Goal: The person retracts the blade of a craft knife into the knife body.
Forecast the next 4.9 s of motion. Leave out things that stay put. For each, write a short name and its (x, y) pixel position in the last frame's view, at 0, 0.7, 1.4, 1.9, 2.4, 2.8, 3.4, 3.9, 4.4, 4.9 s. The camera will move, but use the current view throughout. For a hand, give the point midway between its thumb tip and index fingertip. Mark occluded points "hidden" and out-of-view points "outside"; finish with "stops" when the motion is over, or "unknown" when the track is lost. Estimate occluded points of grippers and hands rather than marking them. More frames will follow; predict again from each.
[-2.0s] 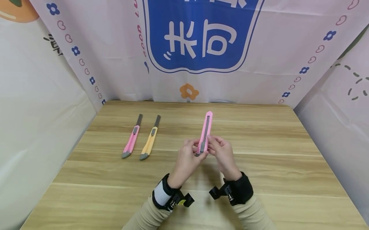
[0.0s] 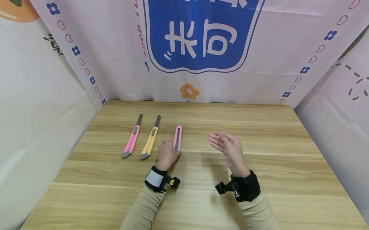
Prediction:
yellow craft knife: (150, 141) (150, 141) (150, 141) (150, 141) (150, 141) (150, 141) (150, 141) (150, 141) (151, 139) (156, 136)
left hand: (172, 153) (172, 153) (172, 153) (171, 153) (157, 140) (148, 144) (145, 148) (144, 148) (146, 146) (152, 143)

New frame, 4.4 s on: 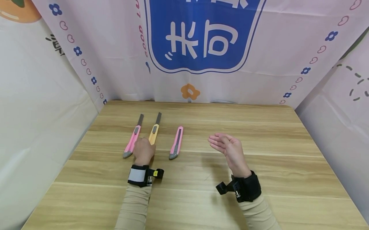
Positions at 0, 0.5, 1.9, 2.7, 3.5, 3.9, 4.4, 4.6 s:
yellow craft knife: (152, 139) (157, 136) (189, 134) (205, 139) (207, 141) (210, 140) (211, 139) (212, 139)
left hand: (146, 146) (152, 143) (184, 142) (199, 148) (198, 144) (199, 154) (204, 160) (205, 161)
right hand: (211, 135) (210, 135) (206, 136) (202, 140) (205, 139) (208, 138) (210, 138) (211, 136)

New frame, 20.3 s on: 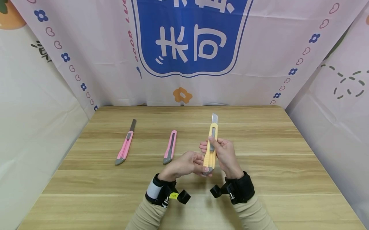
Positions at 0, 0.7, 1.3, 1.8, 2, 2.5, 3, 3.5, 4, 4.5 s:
left hand: (206, 169) (205, 166) (206, 168) (206, 168) (206, 168) (205, 168) (205, 167) (207, 162) stops

